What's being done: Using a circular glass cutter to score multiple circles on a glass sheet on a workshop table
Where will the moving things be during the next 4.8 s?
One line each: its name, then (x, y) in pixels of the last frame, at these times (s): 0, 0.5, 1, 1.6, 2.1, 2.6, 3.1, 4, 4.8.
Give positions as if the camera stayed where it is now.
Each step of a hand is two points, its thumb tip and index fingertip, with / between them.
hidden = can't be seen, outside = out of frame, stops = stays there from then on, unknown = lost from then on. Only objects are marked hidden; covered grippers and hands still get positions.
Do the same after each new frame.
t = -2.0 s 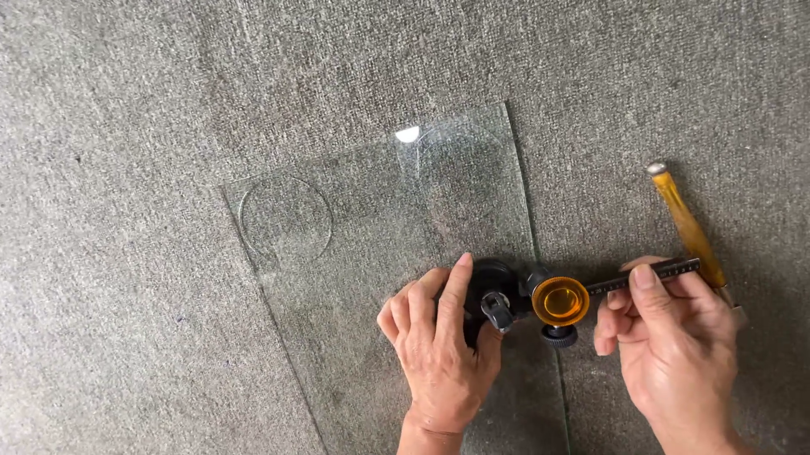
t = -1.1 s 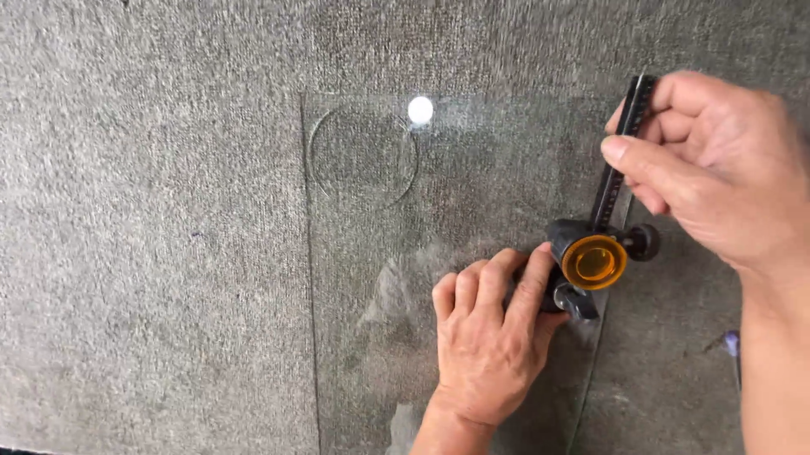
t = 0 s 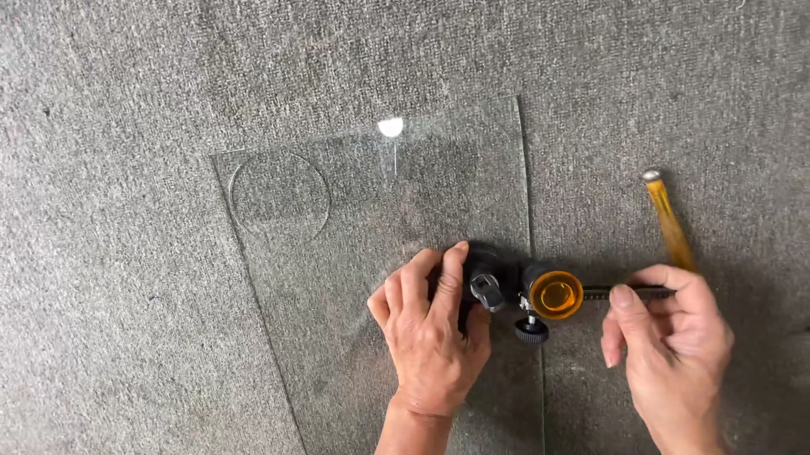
black circular glass cutter with orange knob: (542, 292) (548, 288) (547, 288) (520, 292) (511, 288) (498, 267) (546, 289) stops
left hand: (478, 304)/(462, 247) (488, 305)/(469, 249) (485, 299)/(473, 242) (496, 307)/(482, 246) (495, 305)/(481, 244) (504, 297)/(480, 244) (500, 314)/(486, 246) (416, 271)/(389, 266) (420, 261)/(383, 264)
right hand: (616, 290)/(635, 284) (633, 273)/(644, 271) (632, 271)/(646, 270) (503, 342)/(511, 290) (489, 320)/(507, 287) (480, 280)/(525, 288) (579, 249)/(577, 243) (639, 297)/(661, 281) (697, 352)/(706, 351)

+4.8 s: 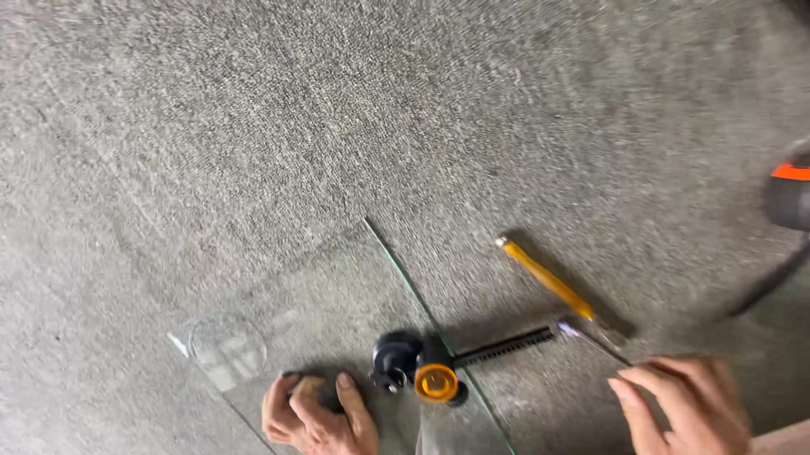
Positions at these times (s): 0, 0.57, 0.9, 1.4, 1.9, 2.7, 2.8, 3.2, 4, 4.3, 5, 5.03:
thin metal swab with purple tip: (599, 345) (748, 399) outside outside outside outside (749, 190) (571, 263) (521, 338) (504, 365) (669, 371) (691, 375)
left hand: (342, 377)/(319, 384) (337, 428)/(309, 428) outside unknown
right hand: (617, 372)/(623, 370) outside outside outside outside/(809, 228) outside outside (625, 258)/(626, 254) (601, 375)/(598, 374) (550, 403)/(544, 402) (725, 422)/(710, 393) (736, 417)/(720, 389)

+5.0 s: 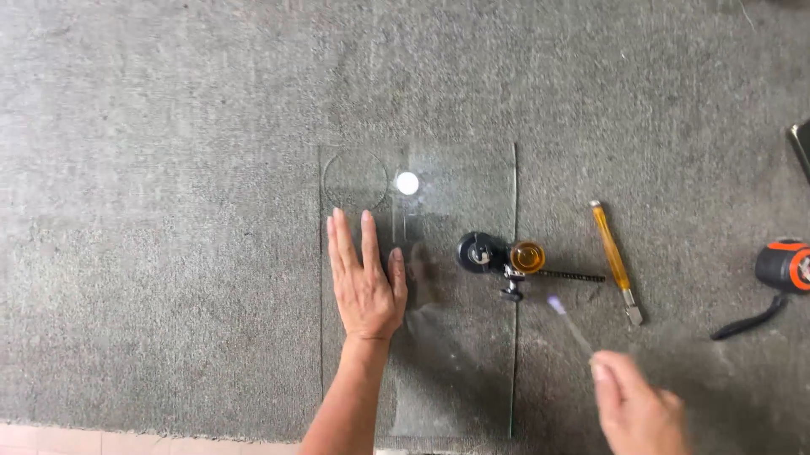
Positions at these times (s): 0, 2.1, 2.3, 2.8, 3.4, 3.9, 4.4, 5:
black circular glass cutter with orange knob: (516, 260) (485, 270) (488, 268) (509, 288) (438, 262) (443, 309) (450, 245) (511, 228)
thin metal swab with purple tip: (576, 331) (518, 154) stops
right hand: (595, 363)/(591, 347) (548, 286)/(554, 281) (547, 284)/(549, 276) (528, 307)/(535, 314) (452, 305)/(462, 291) (467, 297)/(430, 275) (430, 258)/(450, 199) (540, 218)/(582, 181)

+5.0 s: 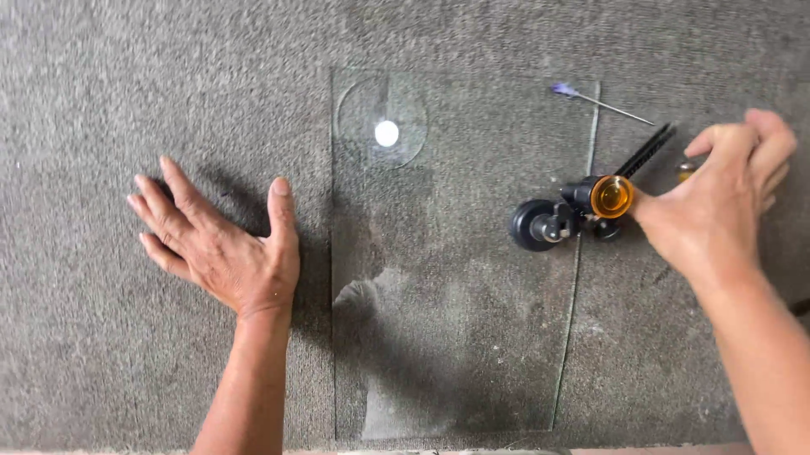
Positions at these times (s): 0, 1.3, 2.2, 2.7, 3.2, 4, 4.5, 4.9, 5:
black circular glass cutter with orange knob: (589, 206) (571, 247) (590, 244) (241, 256) (228, 239) (430, 335) (573, 343) stops
yellow-handled pen glass cutter: (686, 174) (686, 174) (686, 174) (623, 244) (591, 261) (689, 248) stops
left hand: (282, 182)/(162, 163) (550, 265)/(548, 190) (568, 269)/(564, 222) (272, 285)/(240, 273) (251, 270)/(219, 259) (409, 342)/(388, 318) (551, 351)/(568, 311) (519, 342)/(537, 293) (512, 339)/(536, 294)
right hand: (622, 194)/(699, 149) (581, 231)/(600, 193) (667, 238)/(697, 215) (652, 275)/(669, 266) (629, 295)/(634, 281) (643, 324)/(626, 290) (641, 325)/(643, 331) (650, 328)/(648, 330) (653, 328)/(649, 328)

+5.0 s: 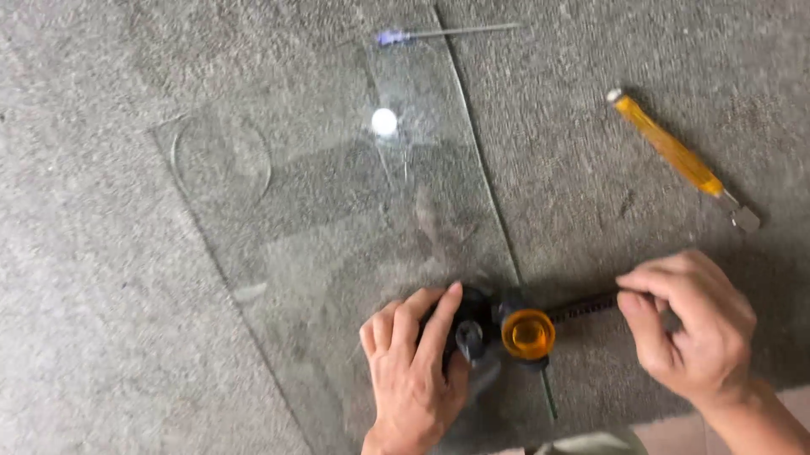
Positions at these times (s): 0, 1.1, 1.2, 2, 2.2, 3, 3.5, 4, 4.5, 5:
black circular glass cutter with orange knob: (516, 330) (525, 289) (529, 289) (531, 309) (547, 328) (553, 316) (563, 313) (537, 277) (548, 272) (540, 298)
left hand: (450, 344)/(456, 287) (447, 325)/(436, 286) (445, 325)/(436, 286) (444, 318)/(444, 278) (439, 313)/(443, 277) (450, 317)/(443, 277) (467, 317)/(446, 276) (466, 325)/(444, 279) (469, 326)/(444, 277) (475, 331)/(448, 276)
right hand: (629, 281)/(626, 281) (461, 160)/(453, 128) (462, 159)/(454, 127) (591, 199)/(591, 177) (646, 276)/(647, 258) (654, 273)/(656, 270) (659, 268)/(663, 269) (577, 136)/(576, 134) (592, 144)/(598, 145) (636, 280)/(641, 280)

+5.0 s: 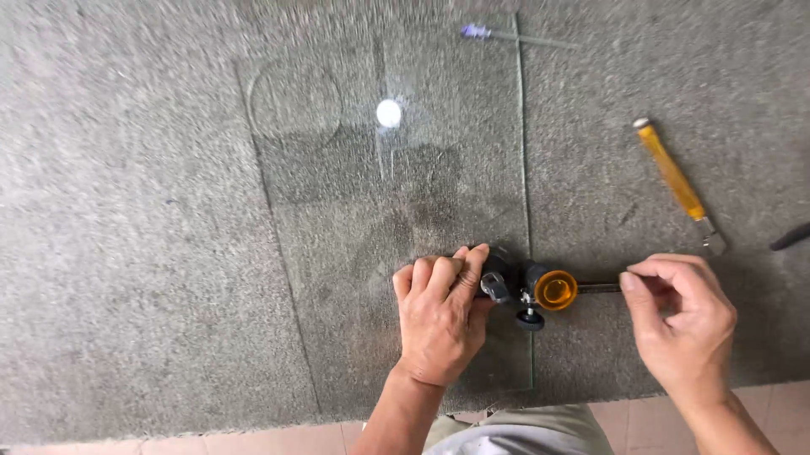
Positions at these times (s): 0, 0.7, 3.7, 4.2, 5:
black circular glass cutter with orange knob: (542, 287) (508, 271) (378, 371) stops
right hand: (633, 277)/(636, 277) (482, 298)/(495, 282) unknown

